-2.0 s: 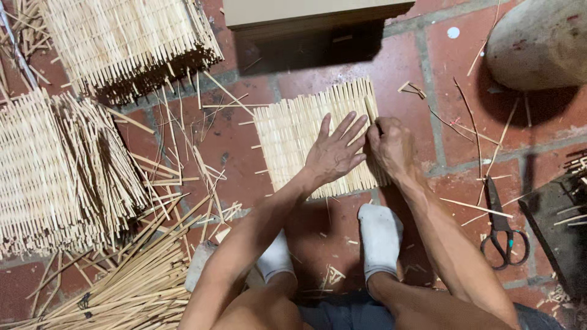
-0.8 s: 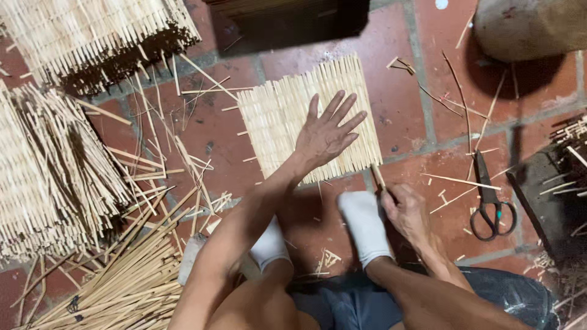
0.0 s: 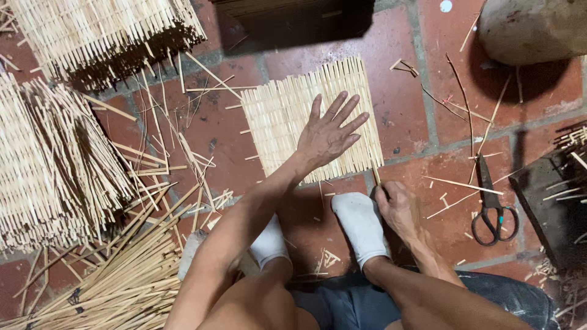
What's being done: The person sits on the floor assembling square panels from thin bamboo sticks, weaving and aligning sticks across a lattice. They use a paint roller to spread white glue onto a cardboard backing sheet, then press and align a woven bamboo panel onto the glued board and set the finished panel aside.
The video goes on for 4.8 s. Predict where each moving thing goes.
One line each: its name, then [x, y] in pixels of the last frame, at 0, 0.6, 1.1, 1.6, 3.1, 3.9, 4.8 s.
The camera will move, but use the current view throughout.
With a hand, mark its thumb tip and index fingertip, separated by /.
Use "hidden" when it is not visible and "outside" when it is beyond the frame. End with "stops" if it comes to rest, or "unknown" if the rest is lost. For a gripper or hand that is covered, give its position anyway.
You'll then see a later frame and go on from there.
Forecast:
short flat bamboo strip: [377, 178] [370, 180] [347, 178] [336, 186] [319, 189] [307, 189] [312, 185]
left hand: [357, 139]/[366, 115] [348, 135]/[357, 106] [338, 145]/[346, 119] [335, 138]/[343, 109] [321, 132]/[321, 100] [311, 138]/[309, 103] [312, 139]/[313, 105]
right hand: [379, 188]/[382, 186] [376, 193]/[380, 192] [349, 191]/[354, 191] [342, 199]/[347, 194] [326, 202]/[329, 197] [314, 200]/[312, 192] [315, 199]/[317, 198]

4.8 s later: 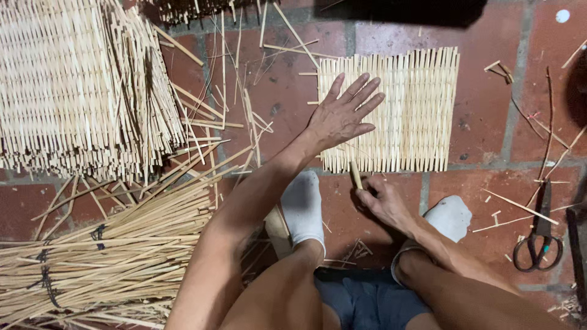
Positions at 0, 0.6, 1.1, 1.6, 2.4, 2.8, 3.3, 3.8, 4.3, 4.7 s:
short flat bamboo strip: [357, 177] [362, 178] [374, 179] [385, 179] [413, 178] [427, 182] [437, 180] [473, 138] [490, 146] [490, 146]
left hand: [374, 131]/[385, 95] [382, 132]/[386, 93] [381, 132]/[386, 94] [389, 135]/[398, 102] [399, 141]/[408, 109] [402, 143]/[416, 116] [412, 145]/[426, 114] [319, 129]/[312, 110] [331, 138]/[321, 116] [349, 142]/[350, 122]
right hand: [358, 191]/[358, 191] [362, 189]/[366, 190] [373, 192]/[374, 187] [382, 188]/[385, 184] [409, 191]/[412, 189] [421, 196]/[422, 190] [439, 194]/[439, 186] [471, 155]/[476, 154] [436, 168]/[435, 162] [364, 153]/[365, 154]

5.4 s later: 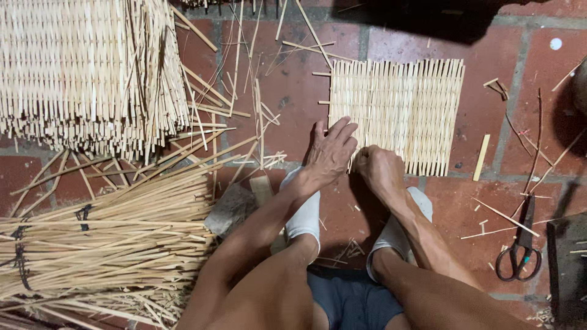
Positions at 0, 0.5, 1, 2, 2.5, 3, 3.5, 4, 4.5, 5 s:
left hand: [347, 147]/[351, 143] [354, 150]/[366, 132] [354, 151]/[364, 134] [313, 141]/[314, 134] [329, 180]/[332, 172] [320, 178]/[321, 169] [323, 177]/[323, 170] [328, 177]/[327, 172] [330, 177]/[328, 173] [364, 146]/[365, 135]
right hand: [363, 155]/[364, 157] [366, 160]/[362, 161] [382, 154]/[379, 155] unknown

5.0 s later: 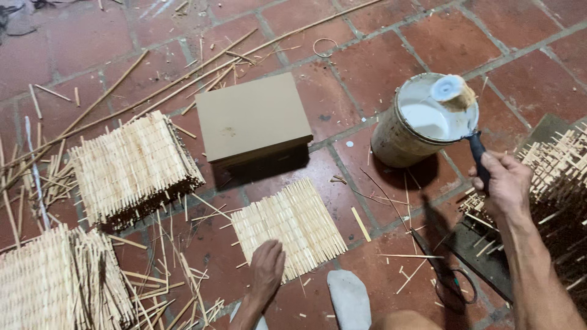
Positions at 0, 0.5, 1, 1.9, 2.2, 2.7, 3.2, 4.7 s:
paint roller with black handle: [459, 103] [452, 86] [280, 77] [243, 101] [297, 83] [285, 73] [229, 92] [235, 126]
left hand: [283, 255]/[279, 245] [292, 246]/[284, 231] [292, 236]/[284, 222] stops
right hand: [486, 157]/[479, 155] [479, 143]/[461, 149] [330, 111]/[326, 109] [296, 86]/[294, 81] [332, 74]/[328, 63] [319, 58]/[315, 54] [276, 74]/[267, 70] [285, 118]/[280, 110]

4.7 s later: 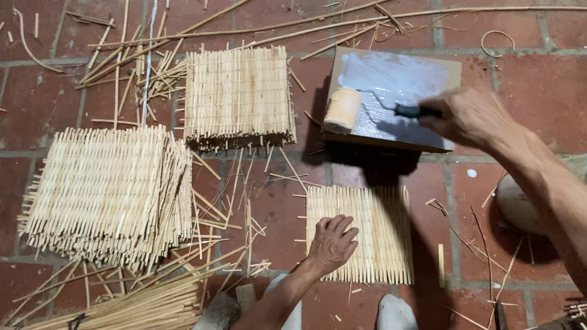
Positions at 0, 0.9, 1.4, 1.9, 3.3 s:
paint roller with black handle: [360, 107] [346, 122] [400, 121] [454, 138] [393, 53]
right hand: [427, 125]/[423, 112] [342, 175]/[354, 169] [466, 142]/[471, 124] [477, 192]/[482, 183] [433, 54]/[428, 43]

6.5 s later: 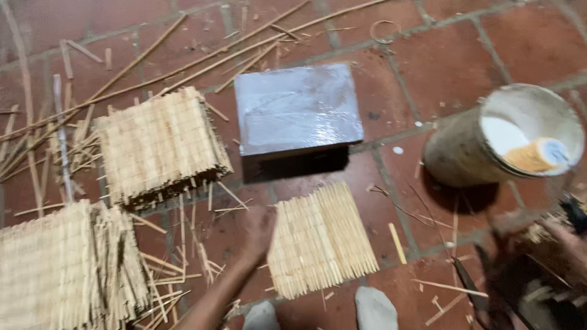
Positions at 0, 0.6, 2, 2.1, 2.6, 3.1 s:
paint roller with black handle: [545, 165] [441, 85] [557, 133] [547, 145] [541, 166] hidden
left hand: [274, 211]/[272, 212] [319, 239]/[314, 220] [317, 243]/[314, 225] [317, 241]/[313, 224] [213, 138]/[221, 152] [223, 83]/[250, 105]
right hand: [555, 208]/[566, 203] [448, 157]/[444, 154] [553, 199]/[562, 183] [546, 208]/[553, 193] [467, 156]/[465, 146] [365, 99]/[354, 100]

